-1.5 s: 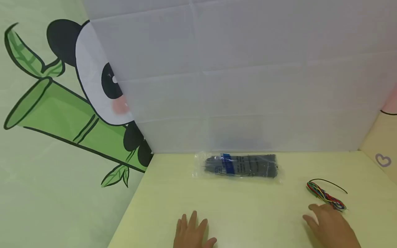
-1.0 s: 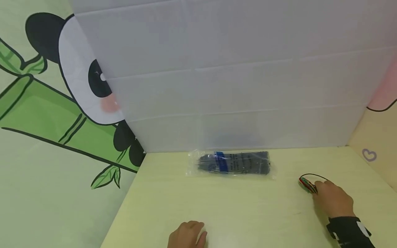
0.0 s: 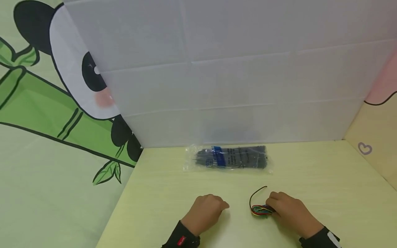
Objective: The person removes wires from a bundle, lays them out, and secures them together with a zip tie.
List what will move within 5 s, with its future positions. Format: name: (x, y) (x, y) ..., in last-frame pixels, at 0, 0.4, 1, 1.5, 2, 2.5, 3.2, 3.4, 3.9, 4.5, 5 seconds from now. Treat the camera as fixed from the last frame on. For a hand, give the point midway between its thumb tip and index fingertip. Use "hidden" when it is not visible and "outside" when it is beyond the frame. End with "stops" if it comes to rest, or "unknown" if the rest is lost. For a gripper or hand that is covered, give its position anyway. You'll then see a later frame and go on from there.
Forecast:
bundle of multicolored wires: (265, 210) (259, 215) (251, 211) (259, 201) (265, 199) (267, 209) (261, 206) (259, 205) (252, 201) (262, 192) (254, 200)
black wire: (252, 195) (246, 198) (238, 212) (242, 205) (235, 205) (241, 209) (218, 203) (217, 208) (216, 209) (212, 206) (202, 225)
left hand: (220, 208) (237, 211) (228, 209) (218, 206) (201, 206) (224, 209) (243, 211) (244, 211) (242, 211) (232, 212) (243, 207)
right hand: (263, 210) (257, 213) (245, 211) (251, 201) (255, 201) (251, 198) (252, 217) (250, 214) (256, 214) (266, 204) (257, 211)

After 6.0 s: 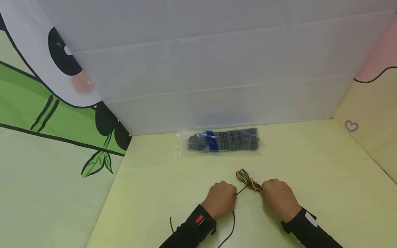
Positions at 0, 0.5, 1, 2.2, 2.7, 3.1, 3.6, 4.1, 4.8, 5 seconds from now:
bundle of multicolored wires: (251, 182) (248, 186) (251, 181) (251, 189) (285, 180) (288, 171) (295, 156) stops
black wire: (231, 234) (178, 222) (188, 218) (220, 228) (209, 219) (214, 217) (220, 221) (237, 184) (240, 178) (241, 179)
left hand: (227, 197) (235, 188) (240, 181) (233, 181) (216, 168) (229, 172) (234, 180) (218, 186) (189, 183) (187, 184)
right hand: (260, 193) (249, 200) (247, 179) (243, 181) (274, 167) unknown

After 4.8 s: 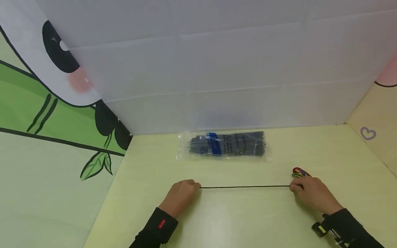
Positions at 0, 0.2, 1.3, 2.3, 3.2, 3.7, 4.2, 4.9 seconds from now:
bundle of multicolored wires: (301, 173) (301, 173) (301, 173) (305, 178) (263, 184) (267, 188) (280, 178) (280, 171)
black wire: (244, 187) (245, 187) (247, 196) (251, 192) (248, 190) stops
left hand: (189, 189) (187, 190) (182, 194) (190, 191) (238, 185) (230, 187) (223, 188) (217, 184)
right hand: (282, 189) (287, 188) (292, 197) (295, 178) (249, 186) (252, 183) (264, 171) (269, 166)

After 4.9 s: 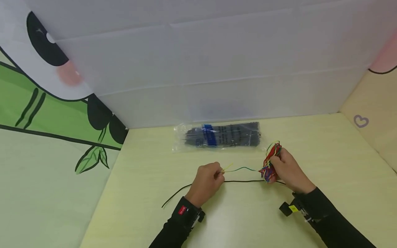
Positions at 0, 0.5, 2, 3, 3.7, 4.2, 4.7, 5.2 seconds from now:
bundle of multicolored wires: (271, 163) (271, 158) (277, 160) (265, 169) (271, 166) (281, 165) (314, 156) (309, 158)
yellow-green striped wire: (243, 167) (242, 163) (240, 161) (232, 164) (233, 161) (226, 161) (215, 158) (229, 165)
red wire: hidden hidden (258, 160) (256, 180) (257, 168) (270, 164) (300, 159) (300, 157)
left hand: (212, 176) (216, 168) unknown
right hand: (263, 157) (264, 153) (266, 164) (261, 174) (267, 174) (279, 175) (313, 170) (311, 169)

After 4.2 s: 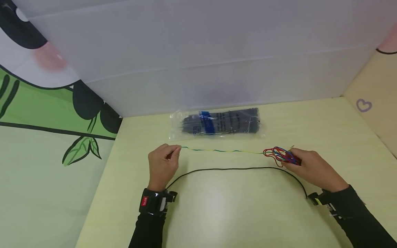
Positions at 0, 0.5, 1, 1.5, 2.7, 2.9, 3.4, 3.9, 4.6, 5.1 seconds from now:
bundle of multicolored wires: (284, 156) (319, 145) (314, 147) (306, 143) (332, 169) stops
yellow-green striped wire: (225, 151) (213, 148) (227, 156) (236, 158) (234, 158) (233, 159) (238, 162) (235, 159) (233, 155) (235, 153)
red wire: (270, 153) (302, 147) (302, 146) hidden (314, 139) stops
left hand: (175, 148) (161, 151) (177, 156) (185, 159) (182, 172) (181, 174) (178, 186) (167, 176) (203, 161) (187, 161)
right hand: (280, 165) (315, 158) (313, 157) (286, 146) (276, 159) (277, 159) (285, 151) (282, 152) (264, 166) (275, 165)

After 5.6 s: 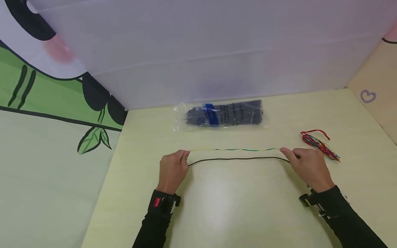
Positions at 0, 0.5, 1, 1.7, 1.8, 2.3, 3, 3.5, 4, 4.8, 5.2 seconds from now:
bundle of multicolored wires: (320, 146) (320, 146) (320, 146) (320, 146) (320, 146) (320, 146) (313, 141) (295, 138) (275, 139) (262, 138) (270, 142)
yellow-green striped wire: (237, 149) (246, 142) (240, 131) (236, 149) (235, 151) (236, 153) (239, 151) stops
red wire: (316, 130) (316, 130) (316, 130) (316, 130) (316, 130) (316, 130) (312, 131) (280, 131) (251, 148) (242, 138) (240, 141)
left hand: (182, 154) (154, 154) (180, 161) (166, 178) (165, 179) (166, 180) (168, 176) (187, 163) (233, 147) (231, 152) (220, 150)
right hand: (285, 160) (302, 153) (289, 157) (278, 156) (280, 160) (285, 169) (312, 148) (287, 144) (258, 155) (247, 152) (253, 162)

